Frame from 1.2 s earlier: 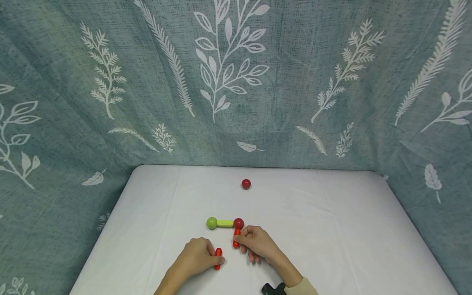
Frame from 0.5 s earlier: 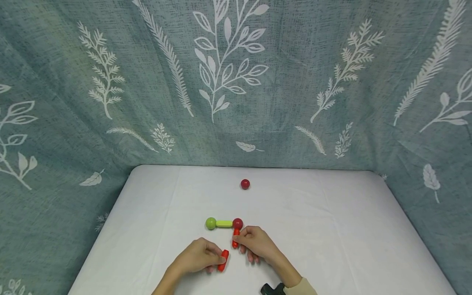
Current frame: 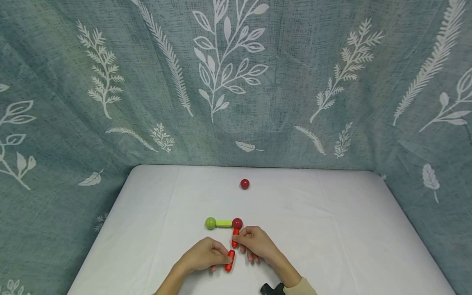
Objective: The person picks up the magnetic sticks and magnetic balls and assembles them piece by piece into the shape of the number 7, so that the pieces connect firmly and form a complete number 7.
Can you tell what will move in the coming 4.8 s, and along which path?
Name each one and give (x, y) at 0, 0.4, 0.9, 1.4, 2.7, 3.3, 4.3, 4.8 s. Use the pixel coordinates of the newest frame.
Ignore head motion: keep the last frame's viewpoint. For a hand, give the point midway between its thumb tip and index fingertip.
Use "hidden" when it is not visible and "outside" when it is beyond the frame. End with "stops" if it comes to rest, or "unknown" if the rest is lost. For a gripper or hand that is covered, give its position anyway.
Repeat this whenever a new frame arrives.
left hand: (236, 255) (238, 254) (237, 253) (221, 228) (220, 221) (237, 190) (251, 183) (250, 185)

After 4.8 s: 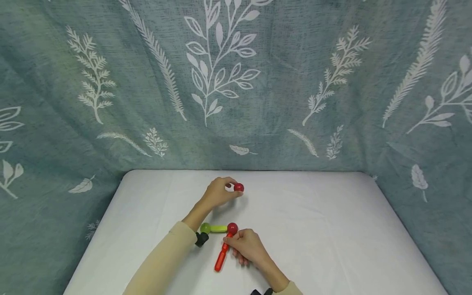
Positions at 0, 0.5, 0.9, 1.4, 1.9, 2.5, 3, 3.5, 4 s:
red magnetic stick: (221, 261) (221, 261) (221, 261) (221, 261) (221, 261) (221, 261) (221, 261) (223, 260) (239, 239)
red magnetic stick: (227, 242) (227, 242) (227, 242) (226, 242) (226, 242) (227, 242) (227, 242) (229, 241) (245, 223)
red magnetic ball: (239, 188) (217, 227) (208, 252) (207, 274) (210, 276) (212, 277) (212, 277) (217, 276) (235, 255)
red magnetic ball: (232, 229) (232, 229) (232, 229) (232, 229) (232, 229) (232, 229) (232, 229) (235, 227) (248, 210)
green magnetic ball: (206, 228) (206, 228) (206, 228) (206, 228) (206, 228) (206, 228) (206, 228) (207, 228) (223, 211)
lime green magnetic stick: (219, 229) (219, 229) (219, 229) (219, 229) (219, 229) (219, 229) (219, 229) (221, 228) (236, 210)
left hand: (245, 188) (226, 224) (217, 250) (215, 271) (218, 274) (213, 246) (214, 223) (216, 224) (230, 208)

